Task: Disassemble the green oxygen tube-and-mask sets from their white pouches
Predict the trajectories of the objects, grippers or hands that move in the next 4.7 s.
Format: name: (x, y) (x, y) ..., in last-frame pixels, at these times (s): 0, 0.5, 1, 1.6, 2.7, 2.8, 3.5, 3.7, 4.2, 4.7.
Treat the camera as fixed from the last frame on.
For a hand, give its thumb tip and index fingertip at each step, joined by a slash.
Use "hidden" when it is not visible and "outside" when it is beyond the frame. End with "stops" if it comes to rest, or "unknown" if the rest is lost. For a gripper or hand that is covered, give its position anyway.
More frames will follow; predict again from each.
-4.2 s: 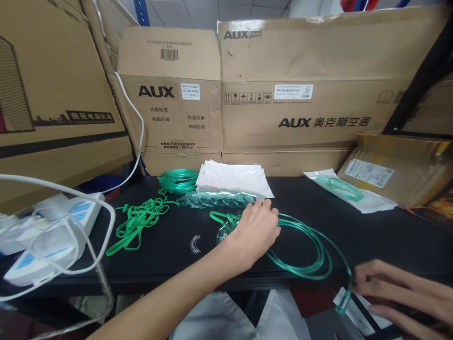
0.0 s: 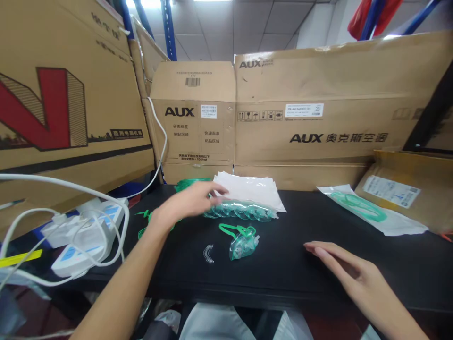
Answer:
clear green oxygen mask: (243, 246) (267, 243) (280, 240) (293, 246) (295, 245) (300, 246) (293, 255) (293, 255) (297, 254) (299, 254)
green elastic strap: (234, 230) (257, 241) (265, 263) (273, 267) (274, 264) (270, 262) (279, 280) (279, 247) stops
left hand: (218, 199)/(222, 192) (270, 249)/(267, 245) (284, 251)/(283, 247) (277, 247)/(271, 248) (280, 247)/(277, 249) (262, 234)/(261, 237) (286, 250)/(283, 252) (283, 249)/(280, 254) (288, 256)/(281, 247) (281, 255)/(276, 262)
right hand: (316, 255)/(308, 247) (275, 263)/(272, 230) (288, 248)/(284, 235) (293, 242)/(291, 241) (295, 243)/(295, 239) (301, 241)/(297, 239) (290, 253)/(290, 251) (291, 252)/(289, 252) (294, 248)/(294, 246) (296, 245)/(296, 243)

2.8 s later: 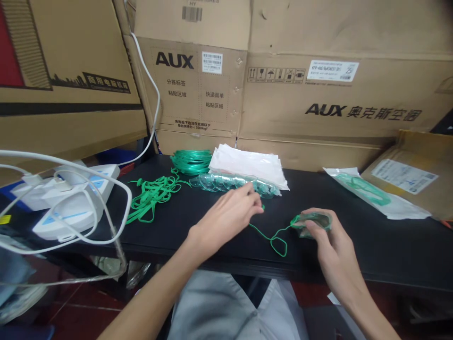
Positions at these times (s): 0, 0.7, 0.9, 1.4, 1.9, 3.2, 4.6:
clear green oxygen mask: (314, 225) (308, 234) (309, 234) (314, 233) (316, 233) (309, 235) (292, 220)
green elastic strap: (276, 239) (287, 258) (290, 224) (289, 224) (291, 226) (260, 223) hidden
left hand: (265, 209)/(263, 213) (289, 227)/(285, 228) (287, 225)/(282, 230) (292, 232)/(284, 224) (285, 231)/(279, 237) (251, 204)/(257, 209) (293, 221)/(295, 228)
right hand: (307, 219)/(302, 216) (294, 230)/(294, 228) (295, 229)/(294, 228) (300, 225)/(299, 223) (302, 222)/(301, 221) (292, 229)/(292, 228) (285, 232)/(283, 211)

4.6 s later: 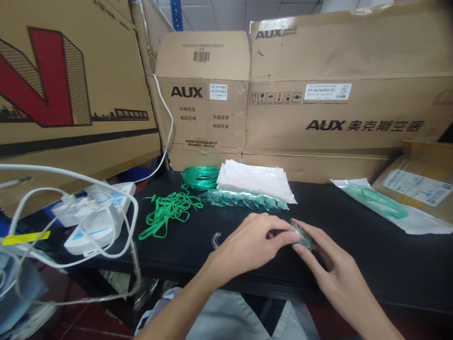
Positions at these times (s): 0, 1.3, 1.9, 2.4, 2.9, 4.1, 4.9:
clear green oxygen mask: (301, 235) (290, 234) (297, 232) (295, 233) (296, 235) (288, 231) (288, 232)
metal nose clip: hidden (282, 232) (290, 227) (288, 225) (291, 229) hidden (216, 241)
left hand: (301, 237)/(304, 244) (285, 232)/(293, 240) (295, 232)/(289, 231) (293, 233)/(291, 235) (293, 238)/(290, 224) (271, 227)/(271, 223) (223, 250)/(226, 233)
right hand: (295, 247)/(292, 225) (289, 237)/(284, 219) (293, 232)/(289, 220) (292, 235)/(287, 219) (293, 232)/(287, 219) (287, 235)/(287, 221) (287, 237)/(286, 223)

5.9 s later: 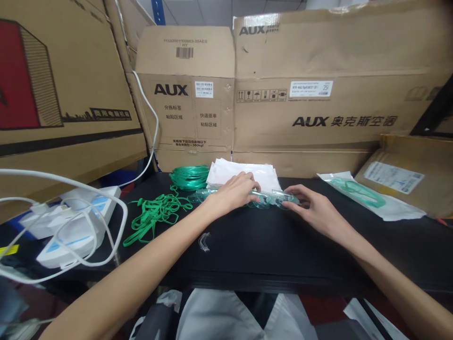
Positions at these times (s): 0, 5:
white pouch: (367, 196) (272, 173)
left hand: (260, 200)/(260, 192) (239, 153)/(238, 160)

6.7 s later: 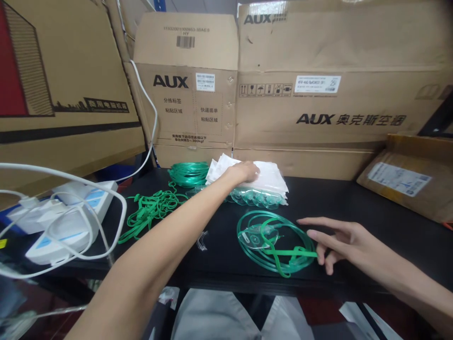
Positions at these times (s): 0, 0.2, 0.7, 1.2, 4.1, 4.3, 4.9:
coiled green oxygen tube: (276, 242) (276, 242) (276, 242) (299, 257) (343, 228) (324, 211) (308, 202)
clear green oxygen mask with strap: (258, 236) (258, 236) (254, 233) (293, 246) (257, 232) stops
left hand: (259, 181)/(257, 176) (263, 176)/(259, 170) (255, 195)/(256, 205) (312, 222)/(296, 242) (349, 235)/(336, 216) (329, 202)/(318, 163) (300, 187)/(299, 184)
right hand: (309, 230)/(296, 220) (306, 224)/(297, 222) (272, 223)/(273, 229) (310, 237)/(311, 240) (365, 231)/(360, 240) (344, 210)/(344, 217) (328, 203)/(328, 207)

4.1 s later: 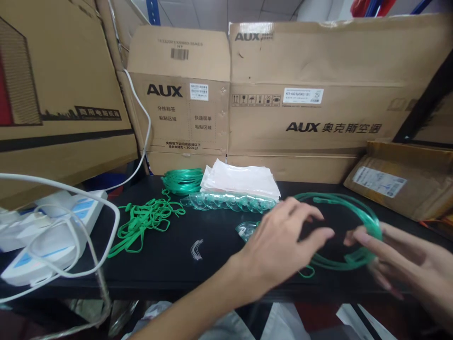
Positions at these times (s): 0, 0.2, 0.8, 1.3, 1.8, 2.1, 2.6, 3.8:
coiled green oxygen tube: (333, 230) (314, 214) (299, 207) (328, 188) (276, 189) (218, 152) hidden hidden
clear green oxygen mask with strap: (248, 231) (248, 231) (248, 231) (248, 231) (248, 231) (248, 231) (248, 231) (257, 216)
left hand: (337, 237)/(325, 220) (318, 206)/(307, 170) (291, 192)/(290, 189) (315, 177)/(305, 186) (269, 159)/(270, 162) (203, 134)/(207, 137) unknown
right hand: (352, 232)/(348, 242) (332, 214)/(333, 220) (318, 207)/(318, 210) (352, 188)/(354, 191) (306, 188)/(299, 184) (309, 183)/(299, 176) (306, 187)/(294, 183) (257, 225)/(253, 214)

